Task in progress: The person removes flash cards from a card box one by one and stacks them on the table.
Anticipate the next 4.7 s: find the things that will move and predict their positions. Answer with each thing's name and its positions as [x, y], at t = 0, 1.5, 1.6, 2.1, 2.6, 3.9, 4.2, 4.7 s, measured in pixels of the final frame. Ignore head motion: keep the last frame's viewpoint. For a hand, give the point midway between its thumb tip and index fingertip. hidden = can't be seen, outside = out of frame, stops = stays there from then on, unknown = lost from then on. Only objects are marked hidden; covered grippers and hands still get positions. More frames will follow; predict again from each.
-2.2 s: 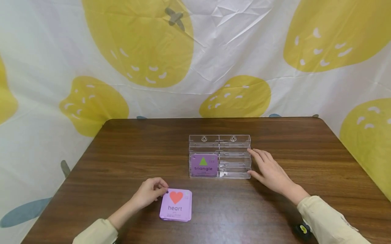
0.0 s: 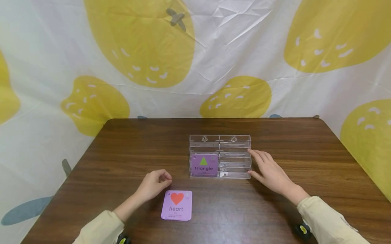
left hand: [175, 177] [193, 159] [193, 158] [196, 155] [197, 156] [196, 153] [195, 151] unknown

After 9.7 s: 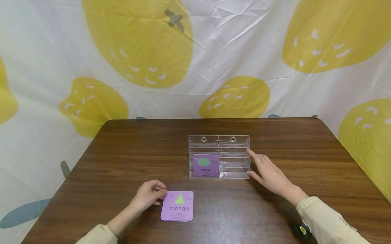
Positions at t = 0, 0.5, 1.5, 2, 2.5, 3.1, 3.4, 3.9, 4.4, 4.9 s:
left hand: [171, 187] [171, 182] [185, 173] [188, 162] [190, 157] [192, 155] [195, 155] [199, 156] stops

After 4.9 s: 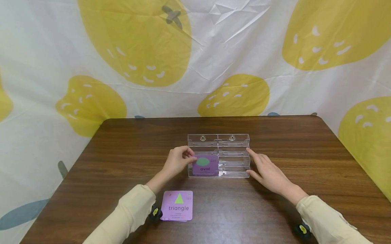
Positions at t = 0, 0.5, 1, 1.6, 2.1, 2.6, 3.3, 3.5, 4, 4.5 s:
purple oval flash card: [205, 165] [202, 165] [201, 163] [201, 159] [200, 157] [197, 160] [190, 169] [187, 173] [183, 179] [182, 186]
left hand: [197, 156] [195, 154] [192, 153] [191, 150] [189, 147] [187, 150] [179, 159] [177, 163] [173, 169] [172, 174]

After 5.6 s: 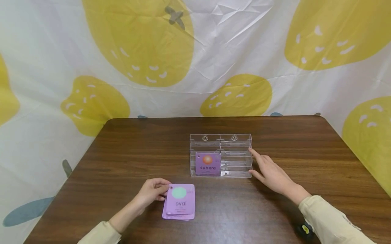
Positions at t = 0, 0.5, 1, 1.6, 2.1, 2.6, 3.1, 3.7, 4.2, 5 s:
left hand: [174, 182] [172, 183] [172, 183] [171, 184] [171, 182] [177, 173] [189, 163] [195, 151] [196, 152] [200, 154]

